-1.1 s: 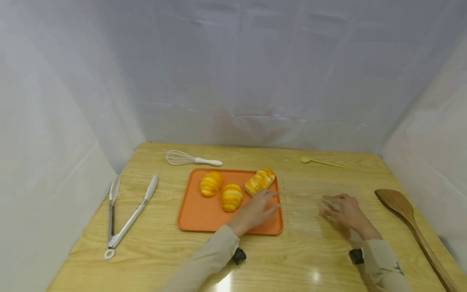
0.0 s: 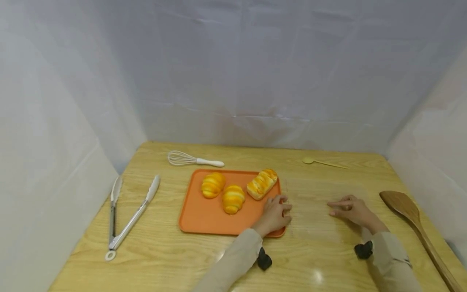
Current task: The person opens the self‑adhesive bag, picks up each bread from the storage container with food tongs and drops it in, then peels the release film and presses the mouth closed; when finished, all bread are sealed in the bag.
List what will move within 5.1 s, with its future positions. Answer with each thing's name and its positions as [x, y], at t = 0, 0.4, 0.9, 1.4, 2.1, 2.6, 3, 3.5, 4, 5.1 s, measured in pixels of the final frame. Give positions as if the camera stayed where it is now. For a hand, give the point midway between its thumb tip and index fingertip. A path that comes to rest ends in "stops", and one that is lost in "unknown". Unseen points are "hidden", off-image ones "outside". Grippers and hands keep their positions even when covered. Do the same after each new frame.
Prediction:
white-tipped metal tongs: [125, 213] [125, 213] [125, 213] [125, 213] [125, 213] [125, 213] [125, 213] [125, 213] [126, 213] [157, 213]
left hand: [284, 209] [285, 210] [285, 211] [285, 211] [287, 212] [284, 206] [253, 206] [132, 207] [125, 211] [150, 214]
right hand: [320, 205] [321, 206] [323, 204] [328, 201] [326, 201] [338, 199] stops

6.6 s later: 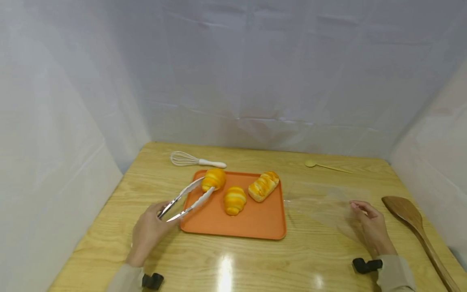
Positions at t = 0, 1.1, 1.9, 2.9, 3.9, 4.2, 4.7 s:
white-tipped metal tongs: [180, 206] [251, 206] [277, 203] [275, 200] [285, 203] [288, 201] [295, 202]
striped yellow croissant: [214, 180] [294, 201] [320, 204] [322, 203] [328, 210] [333, 206] [335, 209]
left hand: [173, 208] [239, 207] [268, 204] [266, 198] [276, 201] [278, 200] [284, 200]

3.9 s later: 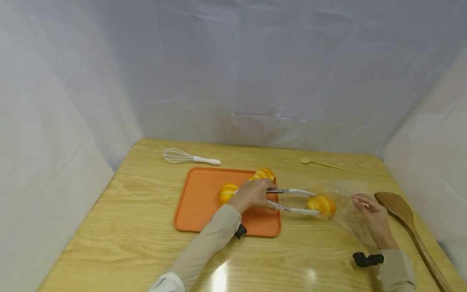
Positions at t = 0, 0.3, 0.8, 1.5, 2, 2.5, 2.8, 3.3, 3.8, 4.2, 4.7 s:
white-tipped metal tongs: [279, 200] [283, 198] [289, 199] [294, 200] [299, 205] [287, 200] [270, 201] [202, 205] [184, 210] stops
striped yellow croissant: [322, 206] [327, 203] [329, 205] [337, 205] [338, 209] stops
striped yellow croissant: [228, 195] [228, 195] [228, 195] [228, 195] [228, 195] [228, 195] [228, 195] [228, 195] [228, 195] [222, 187] [223, 187]
left hand: [270, 198] [273, 197] [278, 197] [283, 198] [287, 203] [277, 199] [259, 200] [196, 206] [176, 211] stops

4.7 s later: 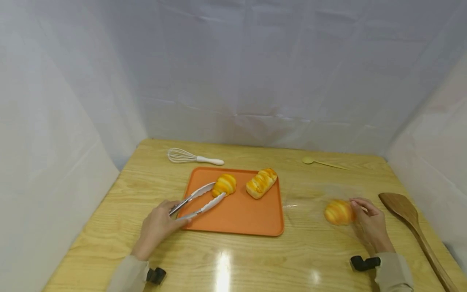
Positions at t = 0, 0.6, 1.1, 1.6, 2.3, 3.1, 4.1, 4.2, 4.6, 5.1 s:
white-tipped metal tongs: [189, 207] [191, 208] [218, 206] [251, 202] [268, 198] [263, 195] [212, 195] [209, 194] [210, 193] [220, 194]
striped yellow croissant: [225, 186] [229, 187] [262, 190] [295, 200] [309, 202] [310, 197] stops
left hand: [182, 210] [183, 210] [208, 207] [241, 203] [258, 198] [256, 194] [206, 195] [204, 194] [204, 192] [213, 194]

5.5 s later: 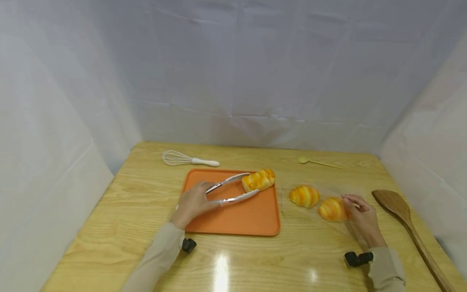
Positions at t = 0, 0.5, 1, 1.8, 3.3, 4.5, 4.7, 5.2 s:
white-tipped metal tongs: [220, 194] [218, 193] [232, 192] [253, 196] [265, 201] [264, 201] stops
rectangular golden bread loaf: [258, 181] [259, 182] [278, 188] [301, 204] [313, 211] [311, 209] [310, 211] [308, 212]
left hand: [214, 194] [213, 192] [223, 194] [244, 195] [256, 199] stops

